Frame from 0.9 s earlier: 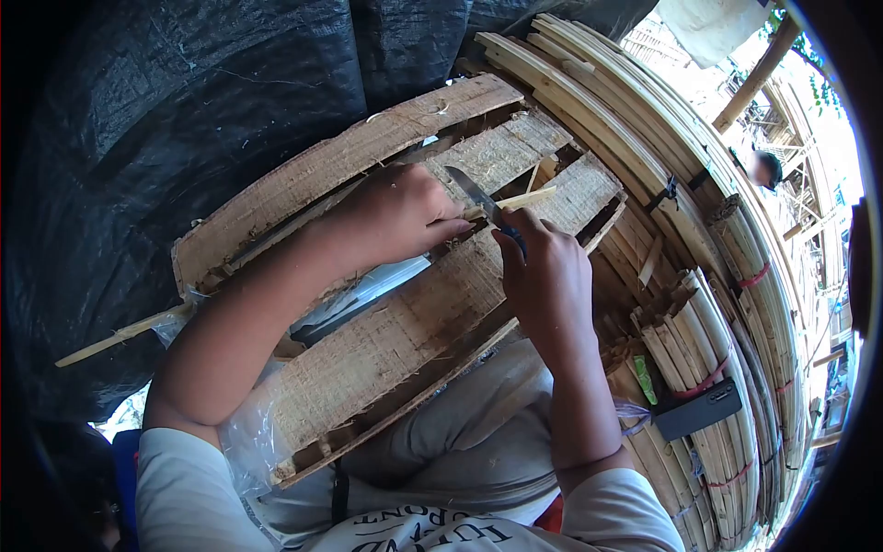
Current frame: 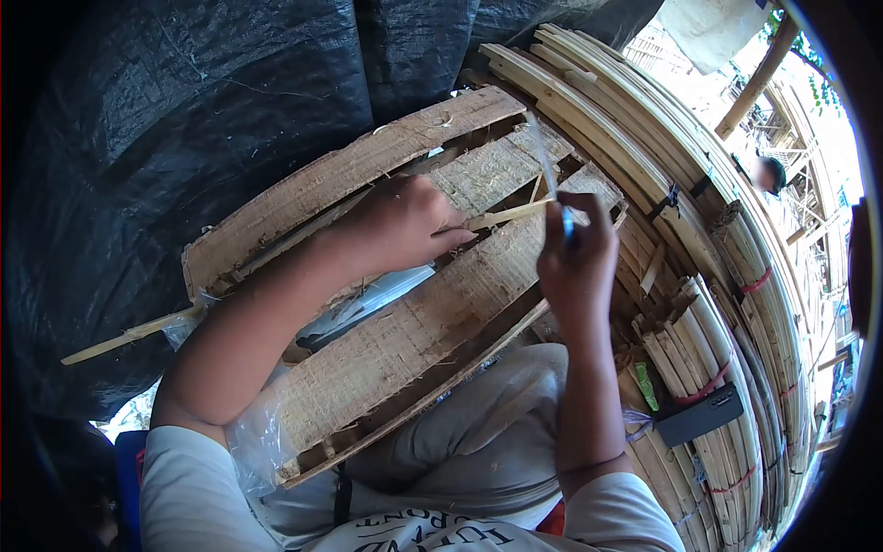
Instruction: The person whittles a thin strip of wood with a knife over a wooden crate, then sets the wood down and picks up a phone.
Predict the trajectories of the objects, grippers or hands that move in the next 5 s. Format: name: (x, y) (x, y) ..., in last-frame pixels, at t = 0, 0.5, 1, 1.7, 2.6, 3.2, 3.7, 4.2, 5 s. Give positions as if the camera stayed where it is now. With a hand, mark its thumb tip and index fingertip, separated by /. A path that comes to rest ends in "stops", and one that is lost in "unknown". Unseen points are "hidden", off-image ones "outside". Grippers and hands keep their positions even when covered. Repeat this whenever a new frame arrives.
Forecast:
thin wooden strip: (483, 221) (492, 219) (491, 219) (493, 222) (493, 220) (492, 222) (492, 222) (487, 188) (480, 224)
knife with blue handle: (560, 201) (544, 204) (583, 193) (567, 199) (568, 206) (556, 209) (554, 209) (583, 192) (569, 202)
left hand: (467, 238)/(451, 230) (467, 222)/(482, 205) (468, 222)/(481, 201) (466, 238)/(475, 225) (470, 235)/(473, 223) (470, 238)/(471, 226) (471, 241)/(473, 227) (453, 221)/(463, 171) (463, 237)/(459, 220)
right hand: (545, 209)/(554, 207) (533, 208)/(546, 209) (575, 194)/(581, 203) (571, 202)/(568, 188) (570, 211)/(581, 238) (561, 205)/(565, 246) (564, 206)/(568, 245) (584, 192)/(580, 208) (571, 210)/(576, 213)

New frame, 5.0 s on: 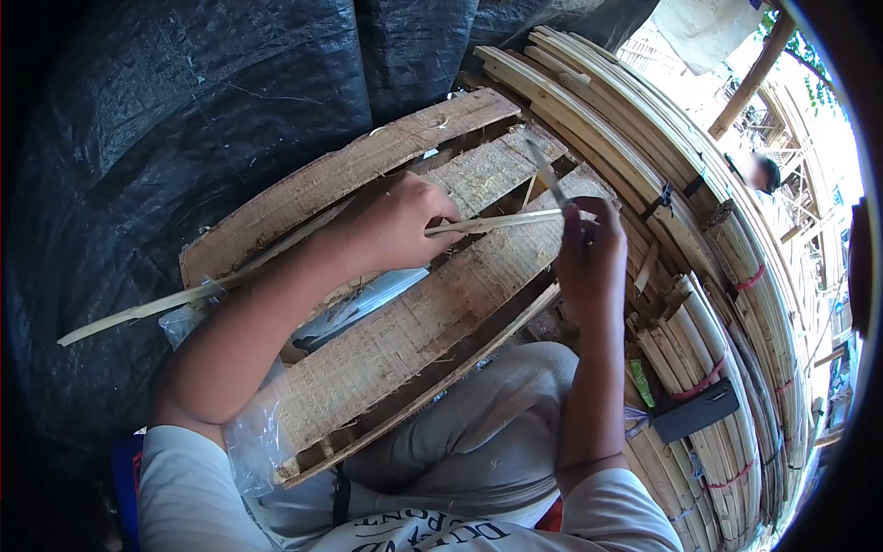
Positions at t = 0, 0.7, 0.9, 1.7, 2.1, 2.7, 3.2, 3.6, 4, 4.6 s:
knife with blue handle: (563, 201) (546, 213) (562, 203) (563, 217) (559, 220) (556, 218) (545, 277) (504, 276) (515, 278) (515, 278)
black smartphone: (694, 413) (694, 413) (694, 413) (694, 413) (694, 413) (694, 413) (694, 413) (694, 413) (707, 401) (707, 403)
left hand: (459, 237)/(455, 220) (463, 234)/(472, 216) (458, 231)/(467, 214) (461, 237)/(478, 220) (460, 233)/(468, 219) (460, 236)/(465, 223) (453, 238)/(456, 222) (468, 273)/(462, 230) stops
right hand: (564, 209)/(570, 213) (552, 221)/(555, 226) (568, 209)/(570, 214) (565, 226)/(567, 228) (564, 232)/(563, 232) (557, 227)/(561, 231) (556, 281)/(565, 273) (517, 300)/(508, 274) (693, 387)/(728, 411) (694, 395)/(722, 418)

